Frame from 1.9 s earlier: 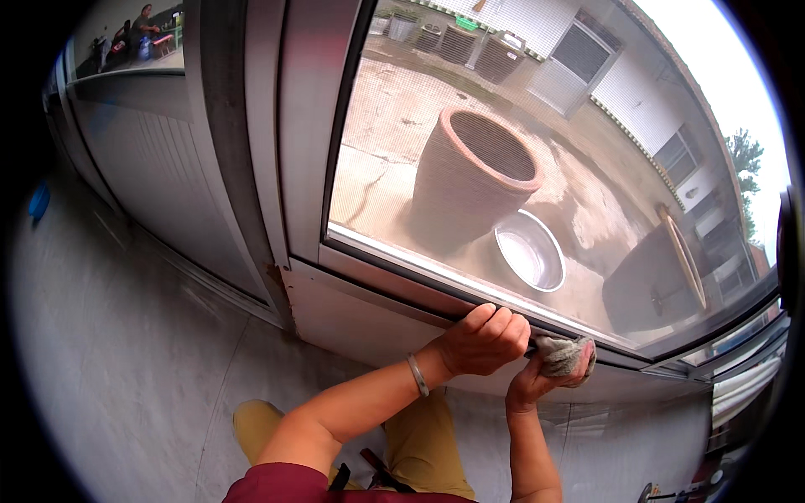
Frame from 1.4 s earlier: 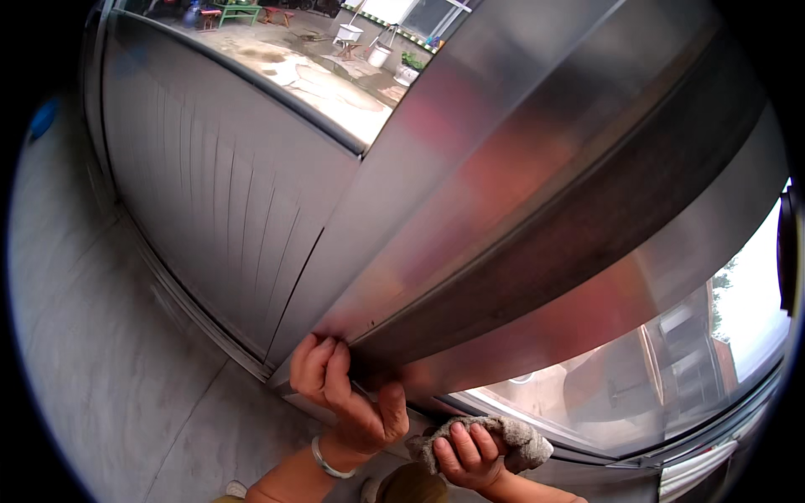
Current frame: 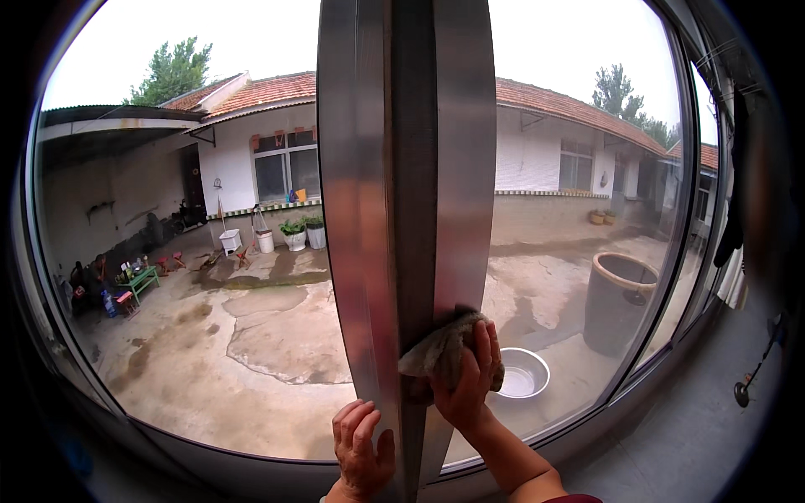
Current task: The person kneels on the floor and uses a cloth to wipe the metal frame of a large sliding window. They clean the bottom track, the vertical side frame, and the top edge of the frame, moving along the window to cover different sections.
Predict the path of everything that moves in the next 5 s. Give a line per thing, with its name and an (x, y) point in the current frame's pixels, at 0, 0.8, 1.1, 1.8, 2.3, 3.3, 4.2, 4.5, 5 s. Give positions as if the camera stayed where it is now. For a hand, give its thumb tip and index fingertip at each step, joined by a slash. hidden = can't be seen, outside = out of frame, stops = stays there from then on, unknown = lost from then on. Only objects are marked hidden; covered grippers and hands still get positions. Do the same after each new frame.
gray-green cleaning cloth: (447, 353) (466, 305) (493, 171) outside (504, 87) (444, 422) (484, 226) (489, 92) outside
left hand: (388, 431)/(379, 412) (429, 409)/(395, 379) (437, 413)/(422, 389) (429, 414)/(420, 395) (426, 415)/(414, 394) (378, 431)/(368, 403) (389, 420)/(387, 401) (392, 420)/(392, 404) (392, 417)/(395, 409)
right hand: (434, 367)/(464, 342) (461, 315)/(490, 278) (489, 172)/(514, 131) outside outside (436, 423)/(469, 409) (479, 228)/(495, 180) (485, 82)/(490, 43) outside

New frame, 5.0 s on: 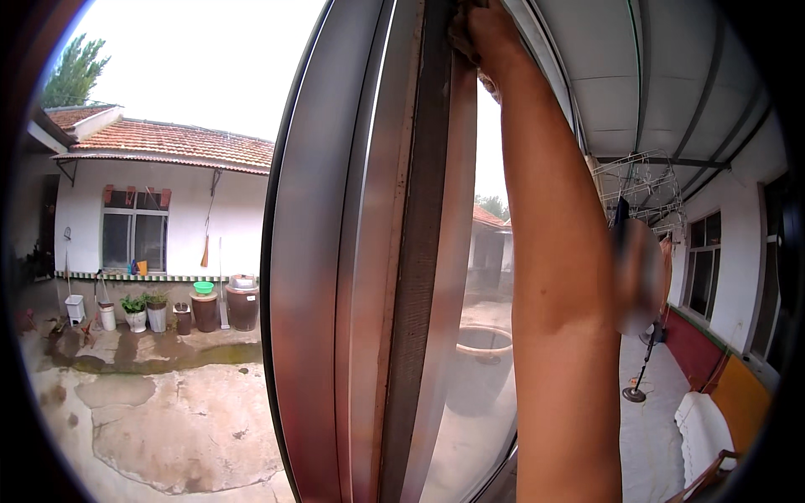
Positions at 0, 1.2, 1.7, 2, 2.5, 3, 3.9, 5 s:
gray-green cleaning cloth: (463, 35) (436, 394) outside outside outside (432, 477) (403, 132) (520, 99)
right hand: (463, 1)/(453, 0) (432, 405)/(452, 369) outside outside outside (426, 486)/(439, 466) (392, 132)/(411, 67) outside

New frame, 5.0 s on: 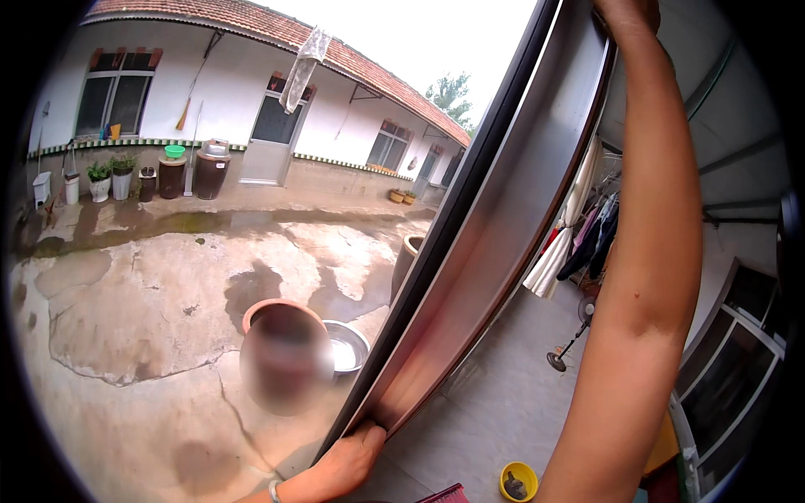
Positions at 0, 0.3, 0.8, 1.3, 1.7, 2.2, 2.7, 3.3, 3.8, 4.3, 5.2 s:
gray-green cleaning cloth: (645, 100) (657, 107) (600, 245) (422, 385) (361, 456) (401, 403) (537, 190) hidden hidden hidden (386, 467)
left hand: (379, 450)/(375, 444) (381, 446)/(379, 444) (378, 444)/(380, 437) (331, 486)/(344, 479) (318, 492)/(331, 490) (317, 497)/(325, 495) (321, 496)/(325, 493) (319, 489)/(325, 487) (324, 499)/(327, 493) outside outside
right hand: outside (617, 20)/(627, 6) (565, 145)/(597, 116) (407, 384)/(443, 376) (348, 457)/(354, 458) (389, 398)/(407, 396) (520, 193)/(582, 140) outside unknown

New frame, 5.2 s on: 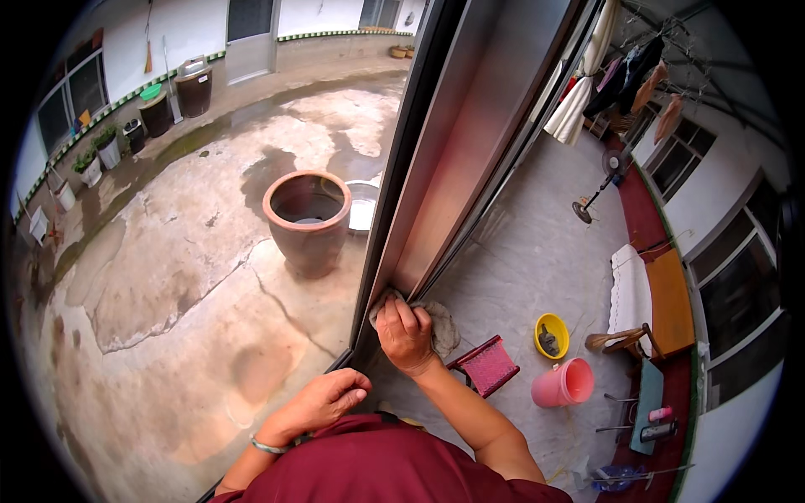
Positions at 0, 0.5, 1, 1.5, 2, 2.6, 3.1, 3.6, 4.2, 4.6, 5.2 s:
gray-green cleaning cloth: (425, 321) (499, 107) (631, 67) (456, 236) (418, 316) (466, 198) outside hidden outside (608, 1) (477, 196)
left hand: (364, 395)/(366, 388) (361, 395)/(365, 389) (359, 394)/(363, 391) (371, 366)/(374, 359) (347, 344)/(350, 326) (390, 326)/(375, 288) (387, 312)/(382, 303) (391, 305)/(390, 329) (394, 323)/(390, 314) (385, 320)/(377, 319) (388, 319)/(383, 310)
right hand: (385, 319)/(384, 306) (483, 73)/(481, 42) outside (408, 236)/(410, 217) (371, 324)/(369, 310) (412, 208)/(481, 176) outside unknown

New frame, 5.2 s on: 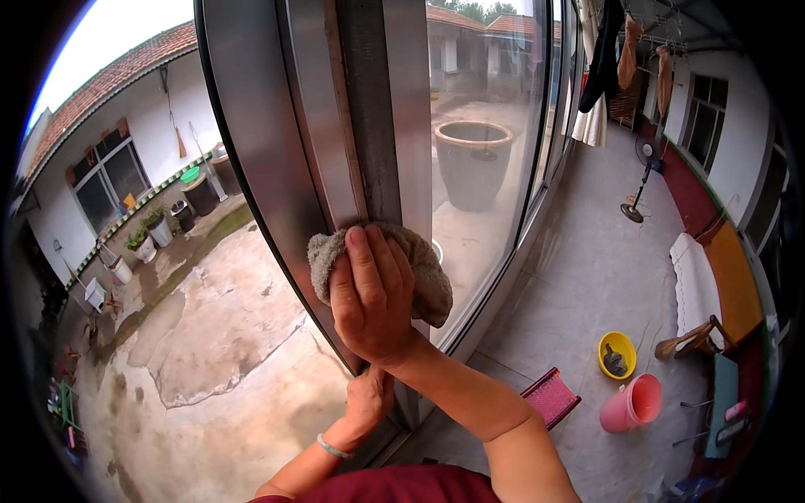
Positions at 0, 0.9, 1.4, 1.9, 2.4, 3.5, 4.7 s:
gray-green cleaning cloth: (384, 264) (407, 294) (383, 82) outside outside (419, 354) (331, 314)
left hand: (392, 375)/(386, 367) (388, 372)/(381, 367) (388, 374)/(389, 373) (395, 373)/(405, 368) (389, 385)/(389, 371) (375, 383)/(380, 377) (392, 400)/(392, 383)
right hand: (339, 272)/(338, 257) (402, 292)/(438, 253) (354, 50)/(419, 20) unknown

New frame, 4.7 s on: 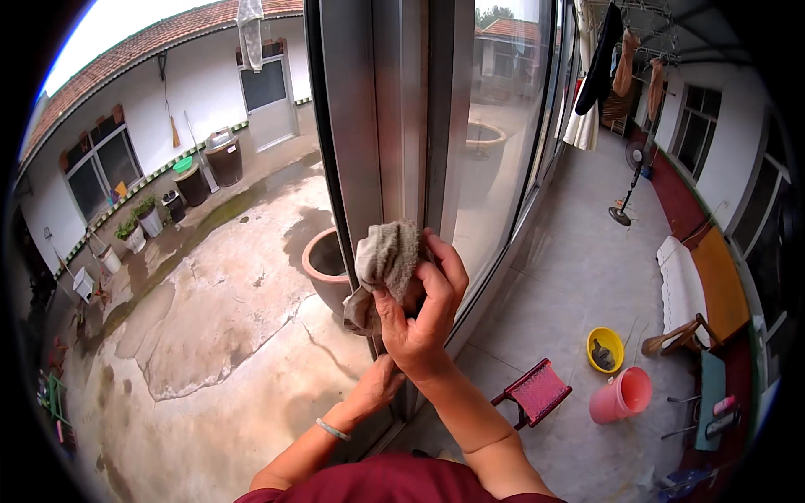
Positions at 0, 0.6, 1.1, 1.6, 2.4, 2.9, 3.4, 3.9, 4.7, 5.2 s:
gray-green cleaning cloth: (384, 267) (366, 242) outside hidden hidden hidden (279, 136) (367, 293) (384, 384) (376, 320)
left hand: (405, 377)/(405, 359) (401, 379)/(404, 365) (395, 382)/(395, 374) (402, 385)/(403, 377) (405, 391)/(405, 384) (401, 389)/(401, 386) (398, 401)/(396, 399) (378, 434)/(375, 432) (361, 446)/(358, 443) (370, 439)/(365, 436)
right hand: (382, 283)/(421, 256) (352, 263)/(393, 220) outside unknown

